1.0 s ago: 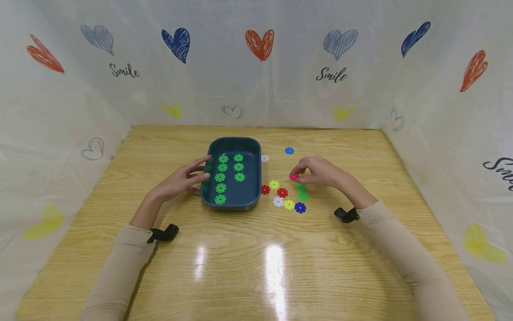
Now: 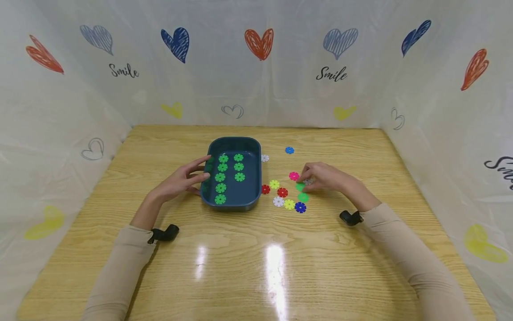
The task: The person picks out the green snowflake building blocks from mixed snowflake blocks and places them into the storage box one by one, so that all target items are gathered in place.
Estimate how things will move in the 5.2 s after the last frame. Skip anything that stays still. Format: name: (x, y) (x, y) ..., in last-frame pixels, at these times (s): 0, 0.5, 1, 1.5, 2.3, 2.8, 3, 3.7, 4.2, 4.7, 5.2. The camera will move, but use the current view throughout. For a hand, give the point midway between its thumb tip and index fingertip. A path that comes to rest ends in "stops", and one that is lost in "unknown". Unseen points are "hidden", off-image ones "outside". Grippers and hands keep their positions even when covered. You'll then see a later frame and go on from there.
green snowflake block: (301, 186) (301, 187) (301, 187) (300, 186) (292, 174) (263, 164) (252, 167) (238, 180) (237, 184) stops
right hand: (299, 189) (299, 189) (300, 189) (302, 189) (292, 176) (263, 167) (251, 169) (236, 181) (235, 186) (236, 188) (245, 171)

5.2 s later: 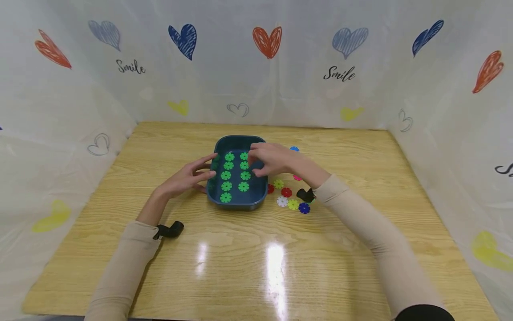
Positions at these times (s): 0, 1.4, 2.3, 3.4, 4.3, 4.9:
right hand: (250, 171) (305, 200) (308, 199) (308, 202) (307, 198) (307, 192)

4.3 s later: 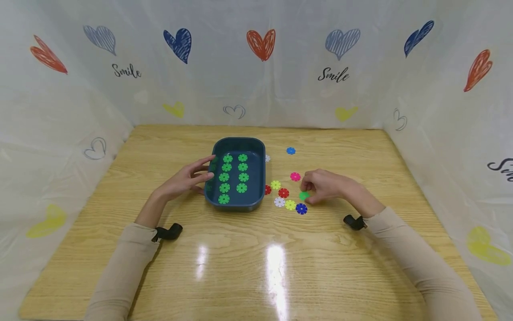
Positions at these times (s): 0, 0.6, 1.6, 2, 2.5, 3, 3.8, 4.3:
green snowflake block: (305, 195) (303, 190) (267, 175) (255, 178) (245, 190) (240, 195) (240, 197) hidden
right hand: (303, 198) (304, 192) (267, 177) (254, 180) (245, 191) (239, 196) (238, 199) unknown

